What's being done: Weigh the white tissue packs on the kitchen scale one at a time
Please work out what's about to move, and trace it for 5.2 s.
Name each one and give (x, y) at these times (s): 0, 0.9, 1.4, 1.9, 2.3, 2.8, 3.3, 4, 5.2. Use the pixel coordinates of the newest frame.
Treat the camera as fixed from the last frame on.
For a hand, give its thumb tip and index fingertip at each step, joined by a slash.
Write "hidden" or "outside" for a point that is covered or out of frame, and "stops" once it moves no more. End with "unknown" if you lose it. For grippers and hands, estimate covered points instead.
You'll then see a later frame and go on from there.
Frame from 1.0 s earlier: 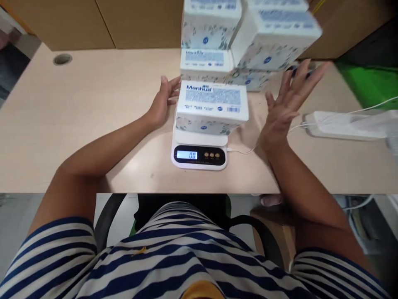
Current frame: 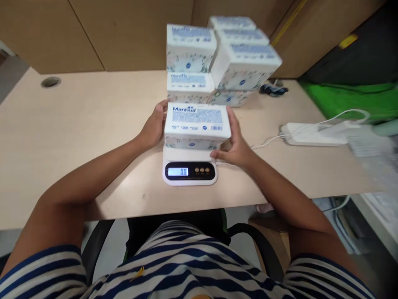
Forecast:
white Manhua tissue pack: (197, 125) (184, 78) (179, 74) (179, 77) (181, 74) (184, 81) (186, 74) (188, 66) (188, 66)
left hand: (162, 100)/(179, 106) (153, 101)/(163, 102) (155, 103)/(166, 107) (156, 105)/(167, 107) (154, 104)/(166, 108) (154, 103)/(167, 109) (153, 102)/(166, 108) (152, 99)/(164, 106) (153, 99)/(164, 106)
right hand: (210, 157)/(226, 104) (191, 99)/(203, 61) (178, 84)/(179, 65) (141, 85)/(154, 86) (148, 82)/(162, 83) (168, 92)/(157, 73) (176, 110)/(164, 93) (226, 119)/(226, 103) (227, 117)/(231, 99)

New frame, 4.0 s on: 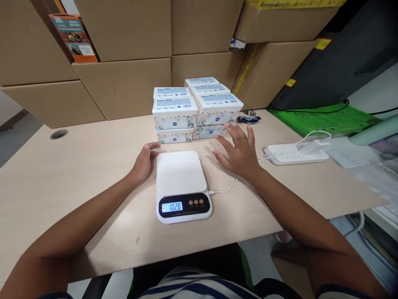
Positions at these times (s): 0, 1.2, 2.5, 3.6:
left hand: (146, 142)/(159, 144) (147, 142)/(159, 144) (151, 145)/(160, 143) (147, 121)/(157, 99)
right hand: (214, 150)/(211, 137) (214, 148)/(215, 133) (197, 125)/(200, 116) (192, 119)/(190, 96)

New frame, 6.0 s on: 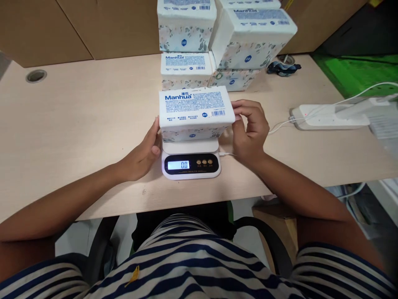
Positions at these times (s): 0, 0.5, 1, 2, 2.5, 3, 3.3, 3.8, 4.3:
white Manhua tissue pack: (196, 112) (196, 114) (192, 116) (73, 81) (70, 79) (70, 79) (68, 78) (67, 79) (57, 60)
right hand: (236, 116)/(226, 116) (236, 120)/(239, 93) (201, 140)/(223, 73) (82, 99)/(73, 66) (84, 93)/(68, 64) (78, 96)/(65, 64) (77, 98)/(65, 63) (80, 96)/(66, 63) (114, 72)/(100, 57)

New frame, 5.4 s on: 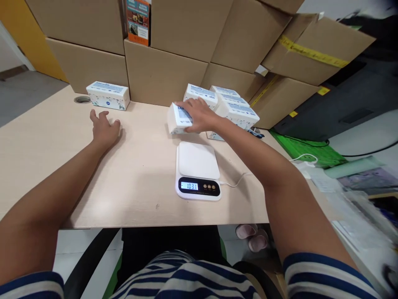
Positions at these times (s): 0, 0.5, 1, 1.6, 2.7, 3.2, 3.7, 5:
white Manhua tissue pack: (187, 119) (200, 150) (214, 147) (213, 148) (210, 148) (210, 148) (210, 148) (226, 162)
left hand: (123, 121)/(110, 112) (127, 116)/(108, 105) (190, 153)/(197, 138) (180, 147)/(194, 145) (170, 148)/(185, 136) (170, 149)/(185, 135) (172, 148)/(186, 136) (190, 225)/(195, 150)
right hand: (184, 134)/(173, 105) (194, 164)/(180, 134) (227, 146)/(222, 129) (238, 144)/(228, 129) (248, 143)/(230, 132) (245, 143)/(227, 132) (248, 142)/(228, 133) (218, 176)/(240, 147)

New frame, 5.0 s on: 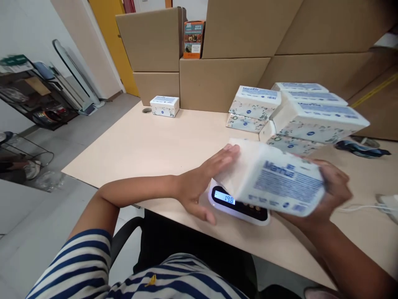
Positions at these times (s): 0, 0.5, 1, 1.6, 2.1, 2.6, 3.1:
white Manhua tissue pack: (274, 177) (255, 146) (169, 94) (163, 100) (159, 94) stops
white Manhua tissue pack: (255, 102) (255, 102) (255, 102) (255, 102) (255, 102) (252, 104) (236, 99)
left hand: (215, 231)/(231, 157) (176, 147)/(170, 138) (171, 148)/(166, 139) (172, 150)/(167, 140) (169, 146)/(165, 137) stops
right hand: (263, 192)/(307, 162) (269, 157)/(261, 148) (171, 100)/(181, 84) (167, 105)/(174, 91) (203, 140)/(192, 133) (235, 112)/(251, 81) (226, 117)/(227, 81)

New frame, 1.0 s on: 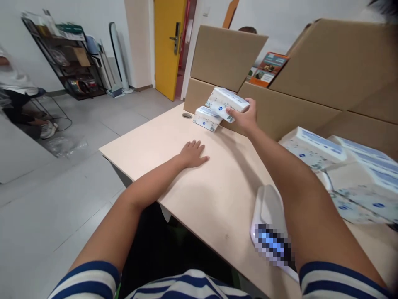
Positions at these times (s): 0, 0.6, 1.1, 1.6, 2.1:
white Manhua tissue pack: (227, 105) (213, 108) (216, 101) stops
white Manhua tissue pack: (313, 149) (313, 149) (313, 149) (307, 143) (301, 134)
right hand: (226, 111)/(242, 98) (214, 114)/(225, 102) (254, 164)/(244, 152) (288, 145)/(313, 121) (283, 148)/(296, 113)

